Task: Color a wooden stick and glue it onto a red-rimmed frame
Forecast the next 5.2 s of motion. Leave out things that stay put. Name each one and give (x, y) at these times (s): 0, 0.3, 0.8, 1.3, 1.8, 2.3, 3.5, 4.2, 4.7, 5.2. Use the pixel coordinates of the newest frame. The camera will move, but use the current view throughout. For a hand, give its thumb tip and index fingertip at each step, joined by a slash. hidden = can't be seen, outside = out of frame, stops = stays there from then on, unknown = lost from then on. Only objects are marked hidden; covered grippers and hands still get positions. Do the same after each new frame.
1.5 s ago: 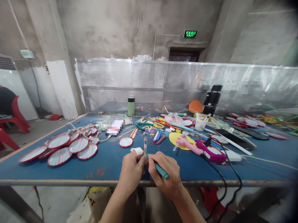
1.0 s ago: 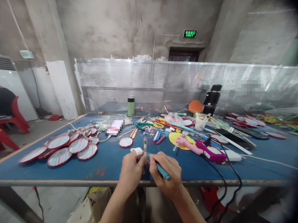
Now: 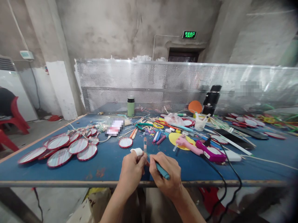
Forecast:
teal marker: (161, 170) (163, 170) (167, 161) (169, 157) (171, 157) (174, 156) (180, 135) hidden hidden hidden
left hand: (147, 153)/(144, 162) (149, 153)/(145, 162) (150, 154)/(148, 157) (152, 155)/(149, 160) (153, 157)/(146, 155) (150, 155)/(142, 155) (150, 157)/(147, 159) (145, 157)/(146, 161) stops
right hand: (151, 160)/(149, 163) (154, 160)/(151, 162) (162, 154)/(158, 159) (167, 150)/(162, 157) (168, 148)/(163, 156) (170, 146)/(164, 145) (177, 136)/(177, 136) (165, 131)/(167, 127) (161, 134)/(164, 130) (160, 131)/(161, 129)

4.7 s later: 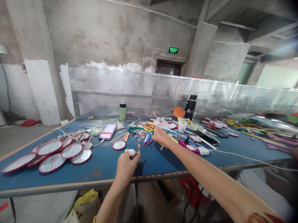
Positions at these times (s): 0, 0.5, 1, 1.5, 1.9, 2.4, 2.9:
left hand: (138, 155)/(139, 158) (138, 155)/(139, 157) (140, 153)/(141, 154) (137, 153)/(140, 155) (131, 162)/(134, 160) (131, 165)/(133, 165) (132, 163)/(136, 162)
right hand: (151, 136)/(153, 132) (150, 133)/(151, 131) (143, 154)/(143, 161) (142, 153)/(141, 160) (142, 155)/(143, 159) (145, 155)/(146, 159) (140, 158)/(140, 156)

